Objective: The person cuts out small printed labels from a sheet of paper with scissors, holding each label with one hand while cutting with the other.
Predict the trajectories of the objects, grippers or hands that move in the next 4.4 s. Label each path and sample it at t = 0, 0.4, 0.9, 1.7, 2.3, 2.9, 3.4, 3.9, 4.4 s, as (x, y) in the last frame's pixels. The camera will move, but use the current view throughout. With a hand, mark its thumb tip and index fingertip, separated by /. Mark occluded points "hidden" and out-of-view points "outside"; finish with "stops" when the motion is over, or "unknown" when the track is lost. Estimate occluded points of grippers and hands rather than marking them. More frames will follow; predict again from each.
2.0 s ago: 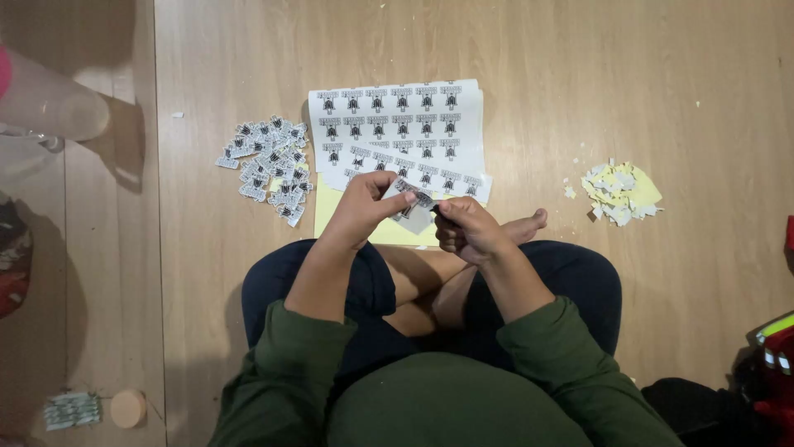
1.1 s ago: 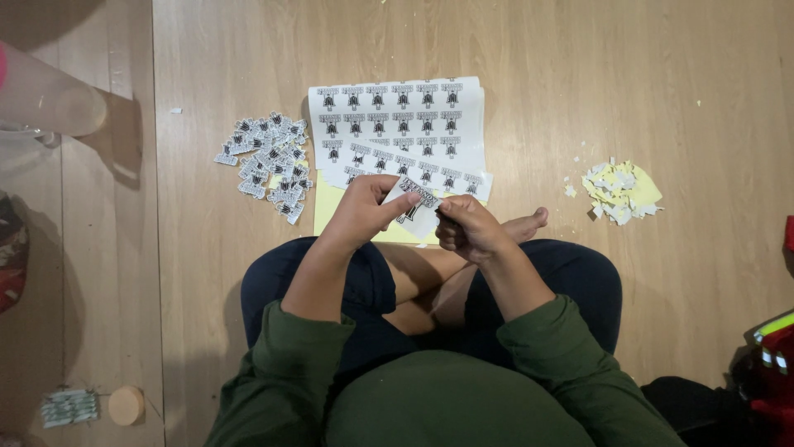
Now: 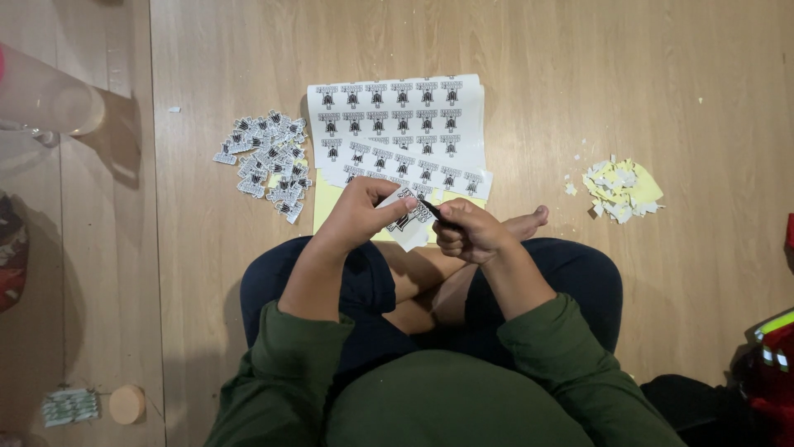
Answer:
white printed label: (408, 219) (406, 222) (406, 221) (405, 222) (403, 225) (429, 202) (419, 218) (415, 221) (426, 205)
left hand: (412, 202)/(398, 222) (412, 206)/(391, 227) (411, 205)/(391, 226) (410, 208)/(389, 224) (413, 213)/(396, 229) (427, 187)/(419, 212) (418, 201)/(410, 217) (415, 206)/(409, 221) (425, 187)/(416, 220)

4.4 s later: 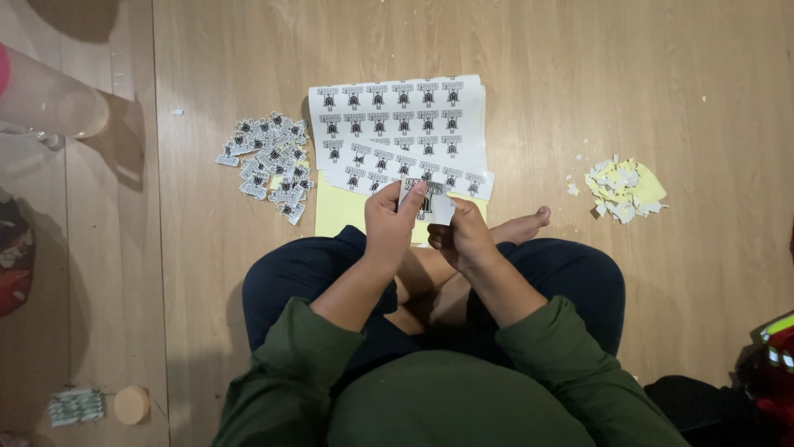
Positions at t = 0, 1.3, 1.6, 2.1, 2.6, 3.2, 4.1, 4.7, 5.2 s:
white printed label: (427, 202) (440, 213) (440, 214) (443, 192) (408, 178) (395, 167) stops
black thread snips: hidden (474, 179) (475, 179) (490, 173) (445, 183) (428, 190) stops
left hand: (426, 184)/(417, 217) (447, 202)/(438, 214) (448, 201)/(439, 211) (454, 207)/(440, 197) (410, 173)/(407, 177) (399, 160)/(388, 178) (403, 165)/(388, 182) (402, 163)/(391, 174) (398, 161)/(392, 167)
right hand: (440, 194)/(448, 223) (457, 189)/(462, 200) (458, 190)/(467, 200) (465, 180)/(470, 189) (441, 195)/(431, 195) (440, 200)/(427, 189) stops

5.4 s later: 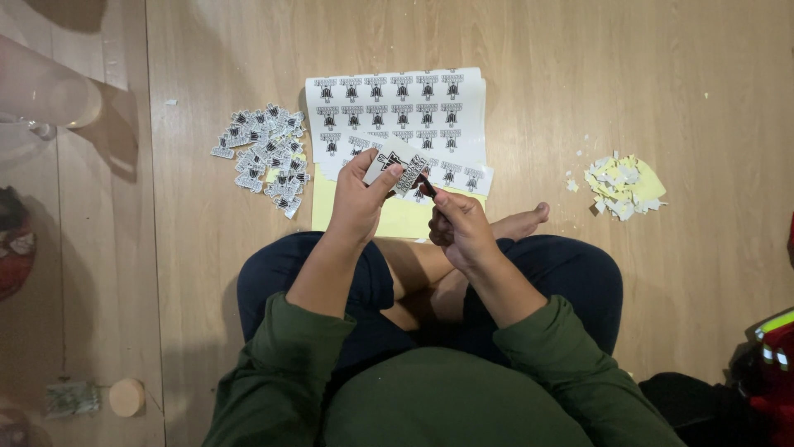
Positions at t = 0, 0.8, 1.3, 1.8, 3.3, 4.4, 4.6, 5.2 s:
white printed label: (397, 165) (399, 164) (399, 165) (399, 166) (400, 169) (406, 173) (406, 173) (413, 178)
left hand: (399, 162)/(393, 168) (405, 159)/(398, 165) (406, 163)/(396, 174) (407, 162)/(399, 172) (404, 166)/(400, 163) (408, 172)/(410, 166) (409, 171)/(409, 166) (414, 175)/(418, 178)
right hand: (440, 197)/(425, 188) (442, 194)/(427, 188) (441, 196)/(426, 188) (440, 197)/(424, 189) (443, 198)/(426, 194) (447, 195)/(429, 191) (445, 195)/(430, 193) (453, 188)/(453, 209)

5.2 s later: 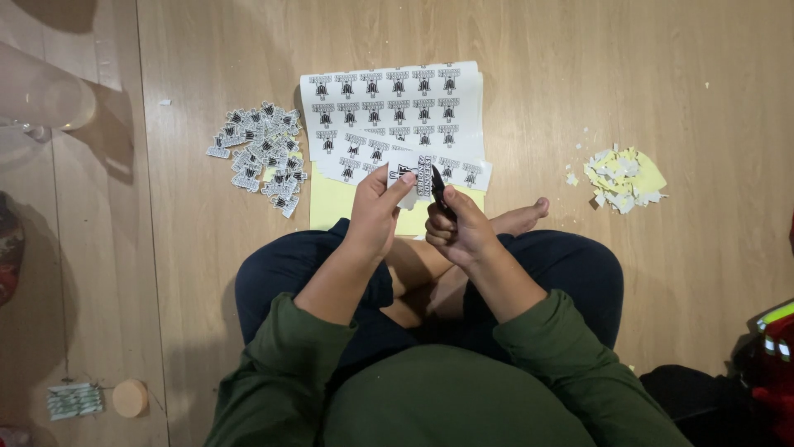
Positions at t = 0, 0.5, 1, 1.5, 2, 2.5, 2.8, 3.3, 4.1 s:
left hand: (410, 174)/(415, 176) (412, 171)/(414, 176) (412, 172)/(411, 182) (426, 185)/(415, 202) (414, 182)/(404, 201) (411, 178)/(406, 193) (411, 177)/(404, 193) (410, 176)/(405, 193) (411, 183)/(403, 202)
right hand: (451, 186)/(450, 207) (448, 187)/(454, 210) (448, 186)/(452, 210) (438, 189)/(447, 213) (441, 191)/(447, 213) (438, 190)/(447, 212) (437, 191)/(444, 211) stops

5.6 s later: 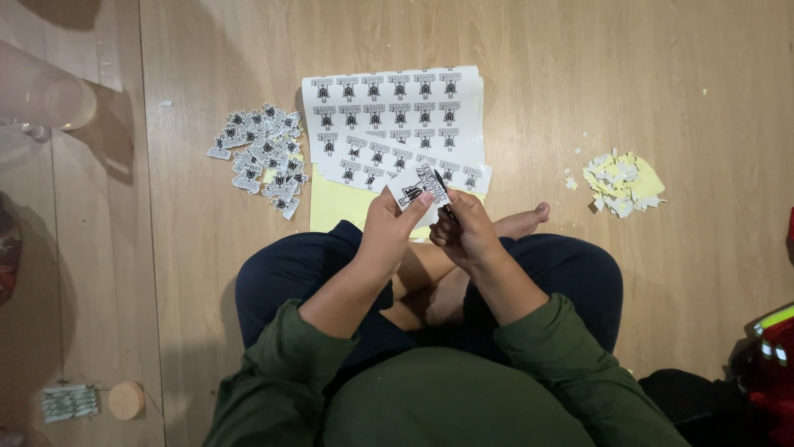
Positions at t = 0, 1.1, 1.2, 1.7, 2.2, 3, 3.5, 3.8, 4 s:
white printed label: (418, 192) (430, 200) (430, 201) (434, 202) (432, 194) (425, 183) (421, 169) stops
black thread snips: (442, 186) (447, 187) (447, 187) (448, 185) (469, 174) (467, 177) (458, 173) (465, 168) (467, 171)
left hand: (430, 197)/(433, 194) (443, 207)/(446, 206) (443, 207)/(445, 206) (451, 201)/(447, 204) (449, 206)/(435, 196) (431, 193)/(421, 202) (433, 178)/(424, 190) (428, 174)/(423, 180) (430, 178)/(425, 181)
right hand: (451, 192)/(452, 212) (450, 200)/(441, 211) (448, 199)/(438, 216) (456, 195)/(445, 207) (467, 179)/(454, 180) (446, 188)/(455, 197) (442, 187)/(447, 195) (453, 183)/(455, 194) (446, 184)/(450, 189)

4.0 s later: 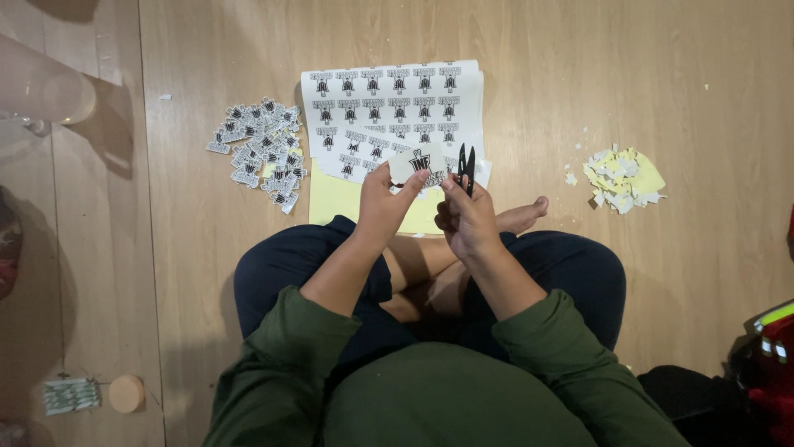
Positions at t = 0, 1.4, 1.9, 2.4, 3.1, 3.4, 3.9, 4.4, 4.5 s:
white printed label: (418, 166) (413, 175) (412, 176) (413, 177) (399, 162) (397, 162) (385, 159) stops
black thread snips: (466, 170) (445, 183) (443, 184) (444, 184) (432, 192) (432, 192) (423, 197) stops
left hand: (429, 176)/(424, 180) (427, 181)/(419, 167) (427, 181)/(424, 170) (428, 179)/(426, 172) (420, 164)/(399, 201) (424, 160)/(397, 202) (399, 168)/(400, 178) (396, 165)/(397, 171) (397, 165)/(398, 170)
right hand: (445, 182)/(449, 188) (463, 179)/(435, 196) (461, 179)/(436, 198) (461, 178)/(437, 198) (448, 182)/(428, 207) (449, 182)/(427, 208) (438, 190)/(422, 214) stops

